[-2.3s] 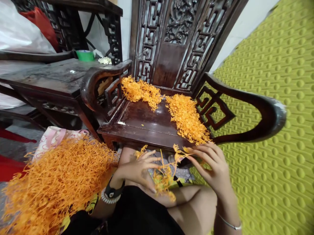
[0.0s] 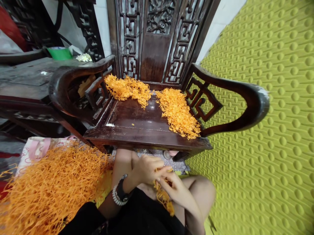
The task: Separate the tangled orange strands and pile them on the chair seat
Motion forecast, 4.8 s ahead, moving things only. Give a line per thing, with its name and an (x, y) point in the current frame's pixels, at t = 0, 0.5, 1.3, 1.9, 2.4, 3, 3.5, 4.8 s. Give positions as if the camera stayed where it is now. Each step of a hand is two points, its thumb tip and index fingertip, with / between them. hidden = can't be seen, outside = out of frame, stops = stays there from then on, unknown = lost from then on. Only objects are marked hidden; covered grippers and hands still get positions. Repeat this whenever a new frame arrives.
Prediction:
tangled bunch of orange plastic sprigs: (163, 191) (159, 189) (196, 184) (215, 190) (205, 173) (199, 192) (220, 190) (197, 180)
left hand: (170, 168)/(157, 173) (152, 82)/(148, 99) (201, 180)/(189, 171) (179, 115)/(172, 115) (210, 157)/(205, 155) (205, 188)/(198, 169) (185, 150)/(177, 153) (201, 171)/(187, 173)
right hand: (157, 177)/(158, 183) (170, 176)/(169, 186) (192, 170)/(189, 180) (242, 176)/(230, 179) (222, 158)/(212, 155) (219, 166)/(217, 182) (303, 182)/(280, 190) (229, 163)/(225, 176)

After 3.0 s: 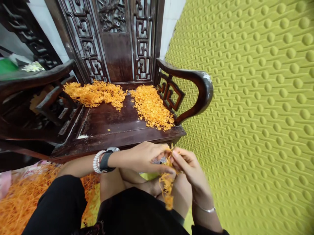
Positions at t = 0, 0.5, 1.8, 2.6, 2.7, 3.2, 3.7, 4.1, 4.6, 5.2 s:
tangled bunch of orange plastic sprigs: (168, 178) (187, 169) (166, 167) (207, 168) (193, 169) (188, 158) (190, 163) (191, 167) (173, 179) (160, 171)
left hand: (171, 172)/(167, 156) (158, 141)/(152, 146) (168, 157)/(160, 162) (158, 133)/(155, 137) (158, 113)/(159, 110) (193, 161)/(189, 152) (154, 131)/(157, 130) (178, 127)/(180, 122) (181, 166)/(189, 162) (166, 178)/(168, 174)
right hand: (180, 149)/(182, 163) (238, 143)/(227, 154) (188, 143)/(187, 156) (265, 158)/(252, 167) (238, 143)/(227, 152) (207, 138)/(200, 147) unknown

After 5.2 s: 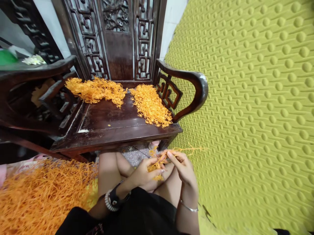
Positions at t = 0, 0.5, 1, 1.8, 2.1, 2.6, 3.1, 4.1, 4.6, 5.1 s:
tangled bunch of orange plastic sprigs: (159, 162) (158, 167) (169, 165) (163, 175) (169, 175) (156, 164) (218, 175) (176, 174) (188, 193) (209, 164)
left hand: (165, 168)/(166, 165) (156, 163)/(160, 166) (156, 172)/(158, 174) (161, 169)/(163, 170) (169, 188)/(168, 178) (150, 159)/(153, 166) (143, 126)/(143, 136) (177, 161)/(174, 165) (177, 185)/(173, 188) (147, 133)/(145, 139)
right hand: (166, 153)/(160, 154) (169, 147)/(163, 149) (180, 149)/(177, 155) (167, 148)/(163, 158) (166, 147)/(163, 155) (172, 138)/(165, 139) (299, 159)/(261, 157) (223, 139)/(208, 139) (269, 170)/(243, 169) (256, 148)/(235, 146)

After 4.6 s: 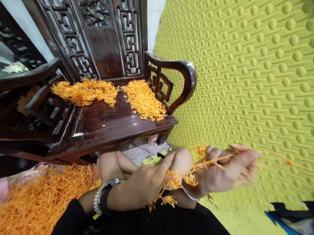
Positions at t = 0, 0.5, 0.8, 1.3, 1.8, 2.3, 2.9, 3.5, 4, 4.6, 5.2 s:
tangled bunch of orange plastic sprigs: (181, 180) (202, 150) (174, 135) (165, 143) (171, 149) (154, 171) (166, 161) (166, 150) (167, 138) (156, 146) (152, 153)
left hand: (170, 174)/(168, 177) (139, 128)/(138, 133) (146, 97)/(145, 90) (170, 138)/(170, 140) (157, 131)/(155, 135) (166, 193)/(159, 173) (136, 194)/(115, 195) (153, 101)/(150, 95) (177, 142)/(176, 131) (148, 137)/(150, 140) (152, 140)/(152, 146)
right hand: (255, 148)/(230, 150) (244, 128)/(225, 129) (209, 119)/(202, 124) (192, 115)/(187, 118) (182, 127)/(176, 131) (172, 195)/(161, 146) (172, 186)/(174, 192) (197, 122)/(193, 131) (185, 113)/(179, 118) (175, 121)/(170, 123) (151, 155)/(145, 144)

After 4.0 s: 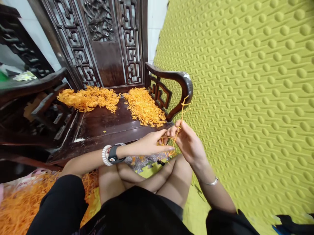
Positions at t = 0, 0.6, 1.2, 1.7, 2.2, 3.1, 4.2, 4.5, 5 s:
tangled bunch of orange plastic sprigs: (166, 145) (156, 153) (151, 160) (146, 173) (152, 176) (148, 164) (157, 143) (167, 140) (154, 162)
left hand: (175, 149)/(174, 138) (148, 144)/(149, 147) (151, 147)/(151, 153) unknown
right hand: (182, 122)/(176, 126) (173, 129)/(168, 130) (150, 162)/(144, 151) (151, 154)/(146, 141) (147, 165)/(155, 175) (143, 181)/(151, 183) (157, 140)/(165, 152) (171, 138)/(172, 148) (158, 150)/(160, 154)

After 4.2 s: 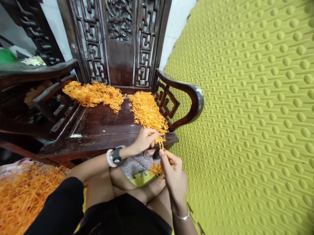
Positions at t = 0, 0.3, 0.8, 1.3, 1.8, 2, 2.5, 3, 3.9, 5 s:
tangled bunch of orange plastic sprigs: (158, 155) (170, 154) (156, 179) (143, 175) (136, 211) (143, 222) (169, 184) (166, 180) (189, 200) (188, 172)
left hand: (160, 134)/(156, 143) (171, 138)/(167, 143) (156, 167)/(159, 157) (153, 183)/(156, 187) (140, 215)/(122, 225) (141, 223)/outside (139, 160)/(149, 167) (146, 142)/(141, 157) (146, 162)/(135, 176) (158, 119)/(162, 113)
right hand: (160, 152)/(166, 167) (175, 153)/(175, 164) (162, 166)/(162, 170) (156, 179)/(169, 193) (154, 221)/outside (152, 225)/outside (186, 187)/(184, 204) (180, 181)/(182, 196) (214, 172)/(226, 202) (236, 162)/(230, 185)

